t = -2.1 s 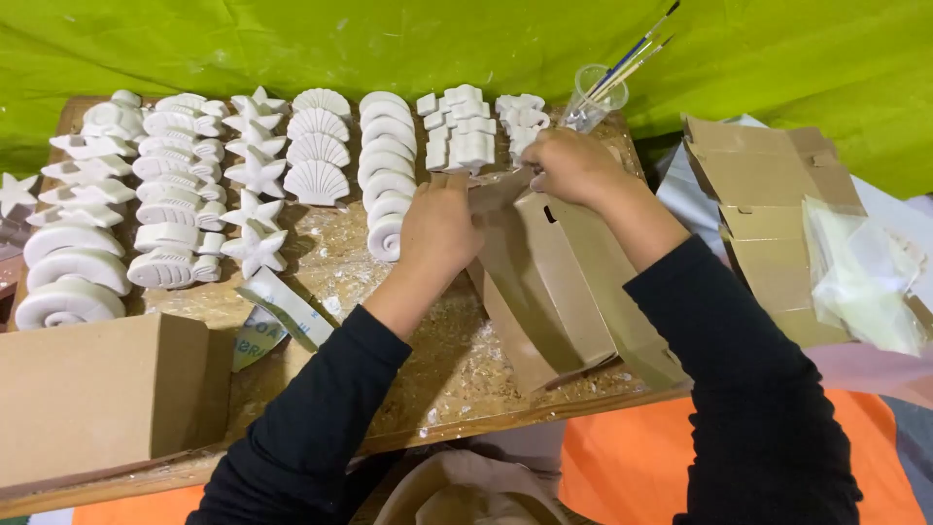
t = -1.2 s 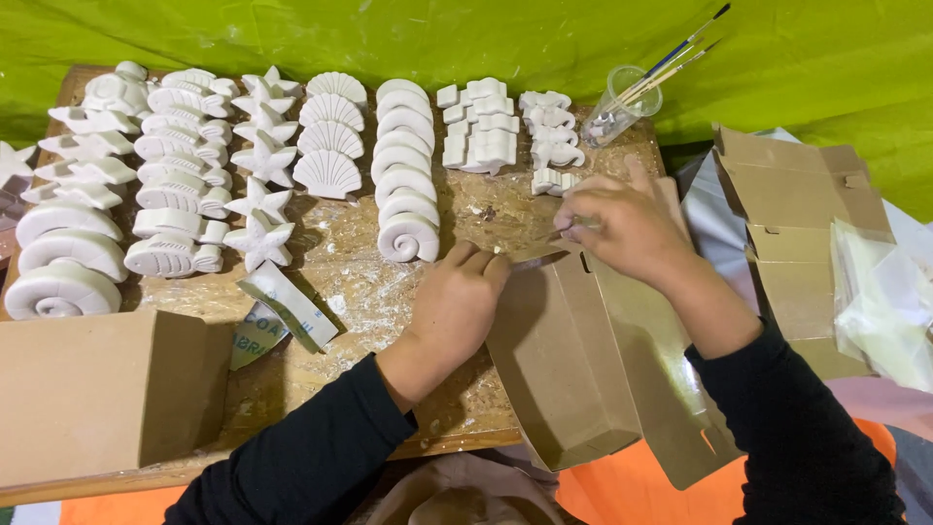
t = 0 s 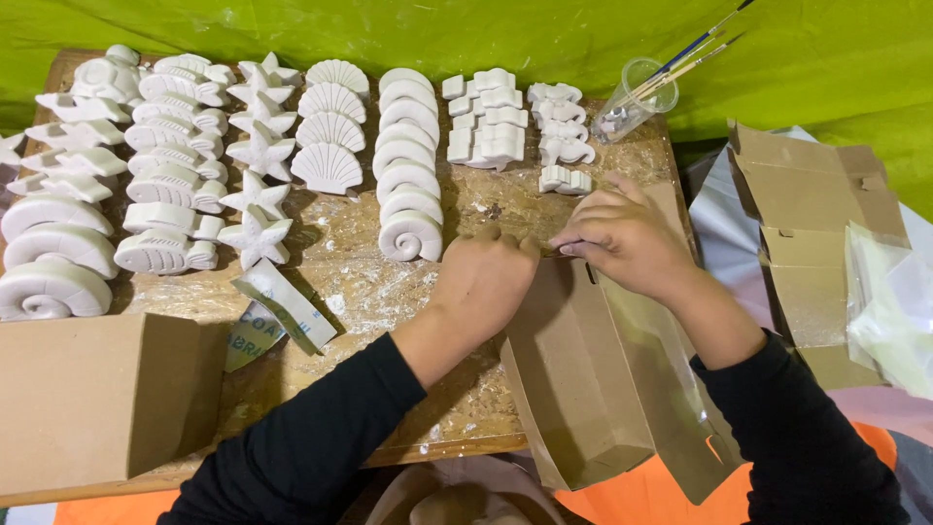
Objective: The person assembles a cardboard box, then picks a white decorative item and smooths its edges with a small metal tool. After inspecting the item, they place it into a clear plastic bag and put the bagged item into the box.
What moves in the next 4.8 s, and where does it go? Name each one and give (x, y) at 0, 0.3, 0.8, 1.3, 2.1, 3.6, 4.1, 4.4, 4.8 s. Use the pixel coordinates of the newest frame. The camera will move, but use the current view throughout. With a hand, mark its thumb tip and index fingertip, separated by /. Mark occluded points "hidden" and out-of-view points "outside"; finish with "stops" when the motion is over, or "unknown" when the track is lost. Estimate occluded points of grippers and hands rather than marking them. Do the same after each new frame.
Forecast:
brown cardboard clamshell box: (612, 362) (607, 366) (606, 368) (614, 350) (630, 302) (641, 347) (667, 317) (667, 332) (673, 330)
left hand: (506, 263)/(517, 267) (510, 262)/(520, 266) (509, 263)/(518, 268) (520, 244)/(525, 255) (531, 287)/(504, 276) (514, 242)/(506, 240) (534, 261)/(536, 250) (544, 271)/(547, 266) (544, 276)/(548, 273)
right hand: (563, 249)/(560, 247) (554, 251)/(546, 253) (557, 248)/(538, 241) (658, 264)/(665, 221) (769, 361)/(811, 338) (571, 206)/(541, 202) (600, 285)/(584, 269) (591, 302)/(633, 327) (593, 297)/(635, 286)

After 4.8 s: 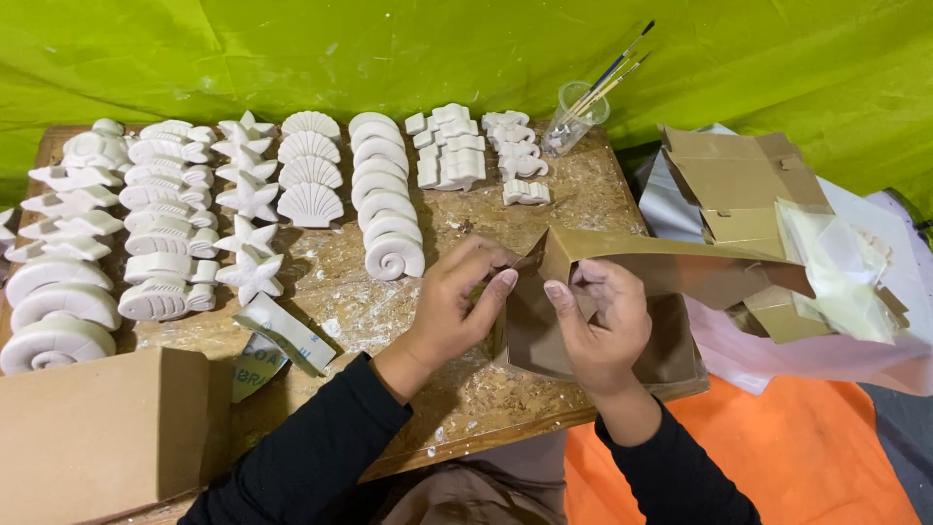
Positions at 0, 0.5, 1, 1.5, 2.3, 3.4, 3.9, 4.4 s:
left hand: (513, 269)/(516, 267) (512, 273)/(508, 276) (526, 279)/(517, 280) (526, 279)/(516, 280) (522, 275)/(514, 281) (526, 282)/(519, 286) (522, 287)/(513, 285) (524, 308)/(513, 297)
right hand: (558, 284)/(591, 268) (531, 288)/(549, 292) (544, 288)/(550, 298) (536, 292)/(543, 298) (531, 291)/(538, 286) (537, 303)/(543, 281) (518, 296)/(535, 268) (534, 288)/(534, 281)

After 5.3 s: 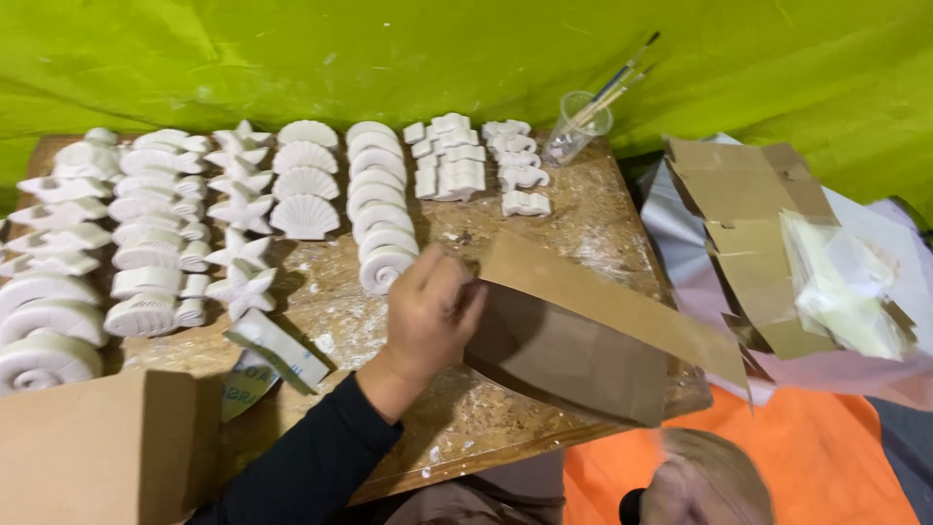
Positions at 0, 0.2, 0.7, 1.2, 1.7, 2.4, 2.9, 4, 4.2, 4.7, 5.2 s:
brown cardboard clamshell box: (583, 328) (583, 329) (555, 331) (576, 291) (575, 274) (568, 265) (564, 256) (563, 260) (562, 263) (561, 257) (557, 264)
left hand: (473, 274)/(464, 288) (468, 271)/(461, 275) (644, 445)/(592, 410) (678, 423)/(663, 409) (633, 381)/(612, 388) (612, 366)/(614, 363) (599, 357)/(606, 357) (611, 373)/(596, 365) (614, 369)/(603, 377) (608, 365)/(607, 365) (602, 361)/(612, 368)
right hand: outside/(696, 514) (684, 398)/(814, 383) (692, 371)/(701, 372) (694, 416)/(694, 413) (654, 405)/(674, 401) (639, 396)/(651, 400) (625, 383)/(638, 390) (629, 376)/(640, 390) (625, 383)/(639, 388) (629, 382)/(638, 383) (634, 380)/(639, 388)

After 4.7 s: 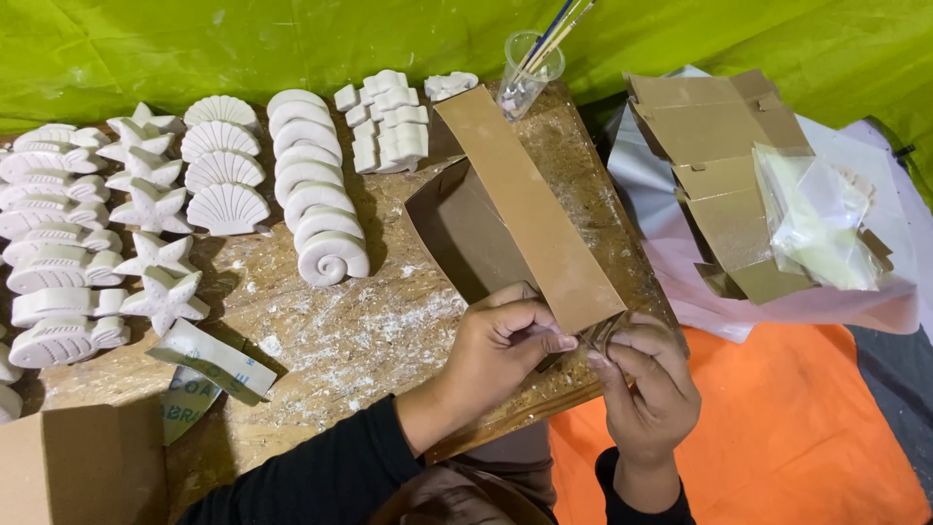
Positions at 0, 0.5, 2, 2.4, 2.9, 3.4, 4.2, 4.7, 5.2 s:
brown cardboard clamshell box: (513, 226) (506, 234) (492, 235) (505, 235) (490, 238) (497, 243) (518, 265) (603, 294) (591, 318)
left hand: (572, 339)/(570, 339) (565, 335)/(575, 343) (533, 345)/(550, 351) (558, 341)/(560, 343) (554, 335)/(555, 354) (590, 384)/(537, 369) (553, 331)/(529, 317) (462, 298)/(446, 222) (466, 320)/(454, 308)
right hand: (594, 354)/(605, 354) (599, 352)/(605, 360) (585, 347)/(586, 352) (576, 349)/(586, 358) (577, 349)/(580, 358) (569, 369)/(568, 355) (616, 314)/(691, 251) (708, 257)/(727, 187) (738, 243)/(685, 199)

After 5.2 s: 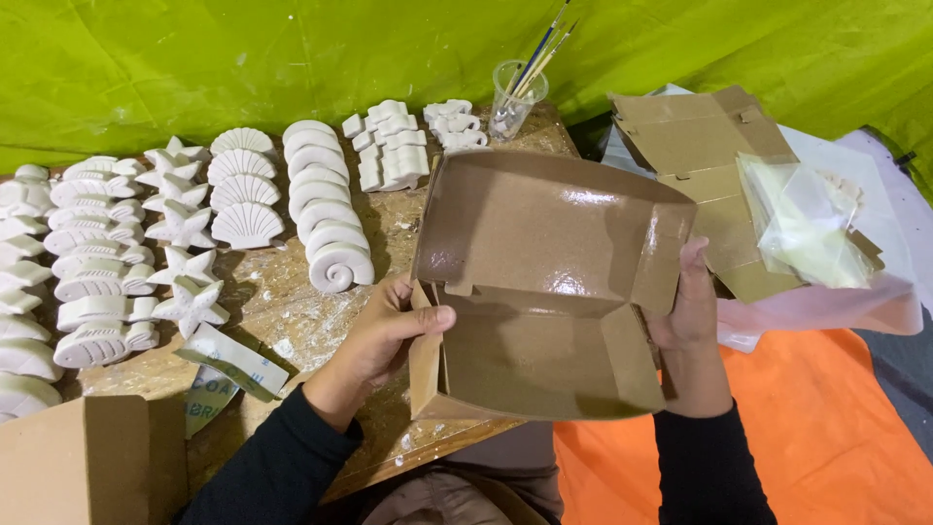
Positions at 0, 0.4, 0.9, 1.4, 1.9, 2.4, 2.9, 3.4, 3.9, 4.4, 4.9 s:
brown cardboard clamshell box: (547, 292) (536, 269) (550, 268) (530, 228) (497, 193) (483, 167) stops
left hand: (455, 316)/(446, 306) (458, 319)/(445, 259) (452, 296)/(447, 264) (344, 324)/(314, 271) (328, 361)/(322, 326) (343, 402)/(336, 376) (353, 404)/(340, 384) (357, 407)/(343, 377) (330, 387)/(330, 389) (329, 397)/(328, 384) (358, 407)/(361, 393)
right hand: (700, 236)/(653, 200) (691, 241)/(666, 218) (634, 278)/(669, 225) (597, 226)/(623, 189) (563, 195)/(594, 155) (562, 277)/(572, 241) (533, 276)/(535, 278) (518, 290)/(521, 253) (345, 269)/(315, 247) (213, 227)/(151, 221) outside

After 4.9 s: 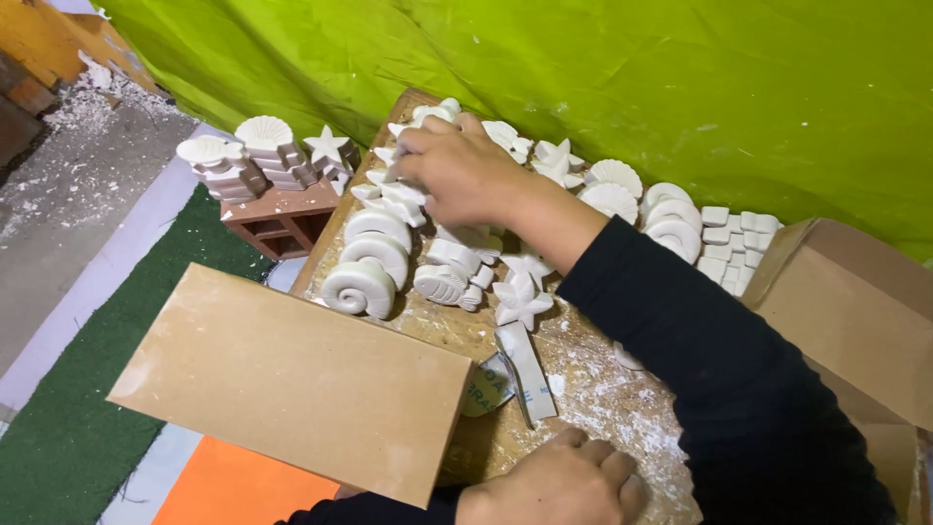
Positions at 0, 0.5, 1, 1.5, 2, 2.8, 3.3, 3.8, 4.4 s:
white plaster fish: (446, 286) (446, 286) (446, 312) (572, 395) (518, 453) (608, 367) (616, 387) (622, 397) (600, 377)
folded gray sandpaper strip: (525, 372) (525, 372) (525, 372) (525, 372) (526, 367) (667, 392) (670, 368) (666, 389) (670, 387)
left hand: (616, 508)/(618, 492) outside/(615, 523) outside (562, 422)/(566, 350) (478, 443)/(561, 434) (595, 339)/(613, 326) (614, 355)/(638, 349) (618, 364)/(672, 362) (590, 336)/(636, 338)
right hand: (436, 194)/(388, 183) (431, 234)/(417, 212) (454, 302)/(445, 299) (577, 413)/(590, 392) (541, 398)/(532, 357) (665, 445)/(660, 398) (655, 392)/(658, 362) (647, 418)/(652, 389) (667, 411)/(644, 380)

